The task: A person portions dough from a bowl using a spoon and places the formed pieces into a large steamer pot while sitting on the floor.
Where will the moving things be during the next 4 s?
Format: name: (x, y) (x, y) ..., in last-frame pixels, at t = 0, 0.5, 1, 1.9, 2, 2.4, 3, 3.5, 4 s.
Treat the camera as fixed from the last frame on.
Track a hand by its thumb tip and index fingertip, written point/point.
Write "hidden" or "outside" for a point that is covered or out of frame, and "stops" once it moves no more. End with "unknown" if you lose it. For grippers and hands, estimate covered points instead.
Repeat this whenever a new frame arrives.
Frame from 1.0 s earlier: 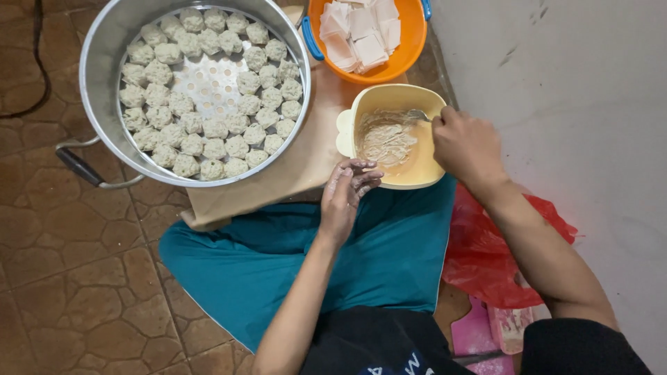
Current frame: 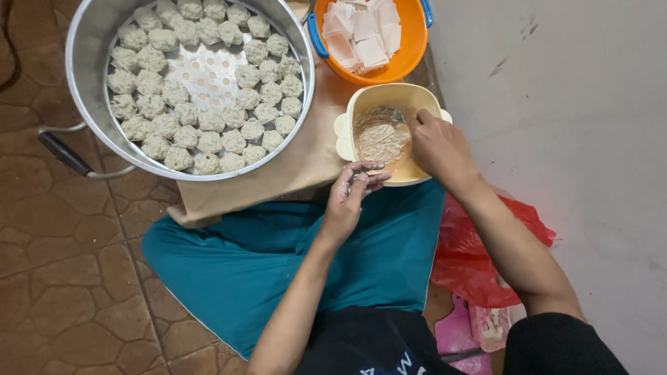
metal spoon: (400, 118) (412, 125) (394, 138) (401, 142) (405, 143) (402, 143) (393, 146) (398, 127) (423, 117)
left hand: (363, 174)/(374, 167) (362, 174)/(373, 164) (335, 170)/(354, 160) (348, 181)/(361, 166) (334, 179)/(351, 165) (294, 175)/(296, 170) (308, 188)/(310, 183) (368, 174)/(377, 173) (357, 143)/(371, 141)
right hand: (418, 142)/(415, 132) (436, 133)/(432, 133) (420, 149)/(408, 145) (422, 146)/(421, 148) (426, 146)/(424, 149) (426, 153)/(421, 149) (418, 157)/(414, 154) (415, 139)/(409, 137) (448, 133)/(442, 123)

